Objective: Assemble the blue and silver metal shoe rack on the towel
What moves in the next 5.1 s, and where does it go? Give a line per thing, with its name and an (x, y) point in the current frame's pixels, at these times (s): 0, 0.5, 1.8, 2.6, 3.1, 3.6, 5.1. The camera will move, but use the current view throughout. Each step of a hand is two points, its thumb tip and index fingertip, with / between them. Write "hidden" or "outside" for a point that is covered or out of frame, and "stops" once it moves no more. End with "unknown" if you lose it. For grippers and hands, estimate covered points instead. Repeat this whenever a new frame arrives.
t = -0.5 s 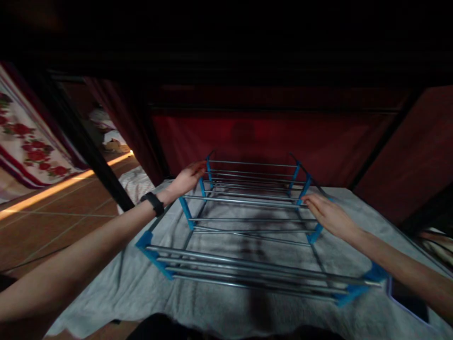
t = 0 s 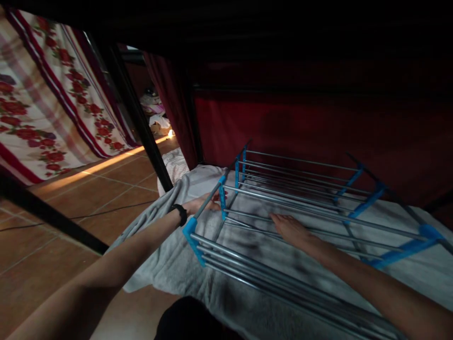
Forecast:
blue and silver metal shoe rack: (297, 227) (291, 222) (280, 213) (283, 213) (280, 214) (280, 215) (276, 214)
left hand: (221, 210)/(229, 200) (229, 209)/(232, 203) (226, 201)/(231, 198) unknown
right hand: (278, 224)/(270, 218) (268, 220)/(268, 222) (232, 202)/(223, 197) (230, 203)/(228, 204) (242, 200)/(235, 193) (237, 193)/(235, 189) (227, 190)/(230, 191)

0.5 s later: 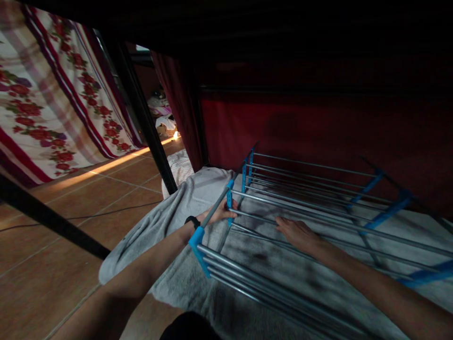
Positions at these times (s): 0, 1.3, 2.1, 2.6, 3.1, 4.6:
blue and silver metal shoe rack: (304, 231) (293, 221) (296, 222) (294, 224) (294, 224) (290, 223)
left hand: (237, 215)/(239, 209) (233, 206)/(238, 203) unknown
right hand: (278, 229)/(278, 231) (239, 208)/(230, 202) (238, 209)/(234, 209) (250, 206)/(242, 197) (246, 198)/(243, 194) (235, 194)/(237, 195)

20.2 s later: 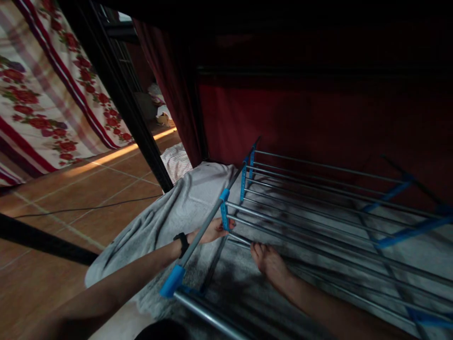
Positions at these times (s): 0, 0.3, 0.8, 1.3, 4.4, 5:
silver metal rod: (311, 274) (308, 263) (311, 263) (309, 263) (306, 249) (306, 250)
left hand: (231, 238)/(235, 230) (228, 235)/(232, 232) (230, 234)/(231, 232) (230, 234)/(231, 233) (441, 306)/(442, 312) (447, 314)/(437, 308)
right hand: (261, 257)/(251, 251) (263, 245)/(255, 241) (266, 245)/(252, 233) (259, 241)/(252, 234) unknown

